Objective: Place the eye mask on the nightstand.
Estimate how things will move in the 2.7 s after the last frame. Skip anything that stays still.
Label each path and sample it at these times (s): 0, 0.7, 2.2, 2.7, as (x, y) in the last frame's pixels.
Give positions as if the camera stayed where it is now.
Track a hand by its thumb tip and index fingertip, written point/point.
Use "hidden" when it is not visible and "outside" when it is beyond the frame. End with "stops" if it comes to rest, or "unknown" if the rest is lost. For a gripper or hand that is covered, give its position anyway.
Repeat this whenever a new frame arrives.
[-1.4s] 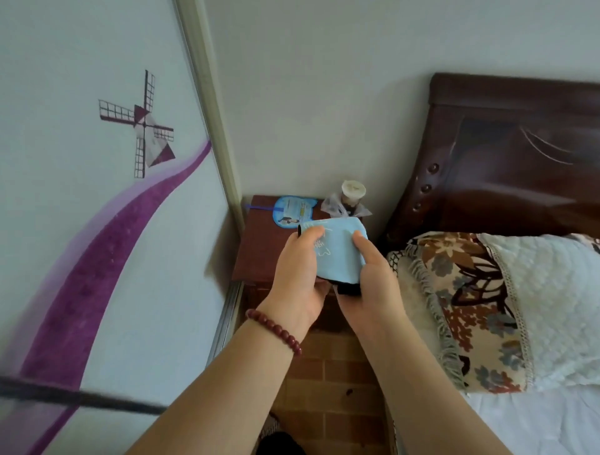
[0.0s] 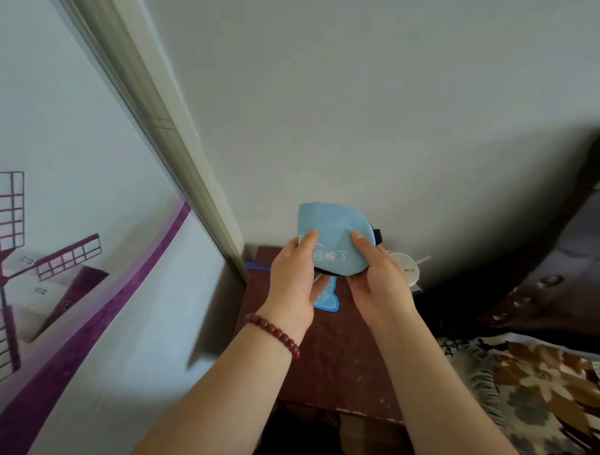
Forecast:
light blue eye mask: (335, 238) (319, 253) (317, 268) (317, 262)
left hand: (318, 229)/(322, 234) (306, 251)/(312, 251) (314, 273)/(318, 256) (315, 262)/(316, 250)
right hand: (350, 235)/(348, 232) (334, 253)/(332, 258) (326, 275)/(322, 260) (323, 261)/(323, 251)

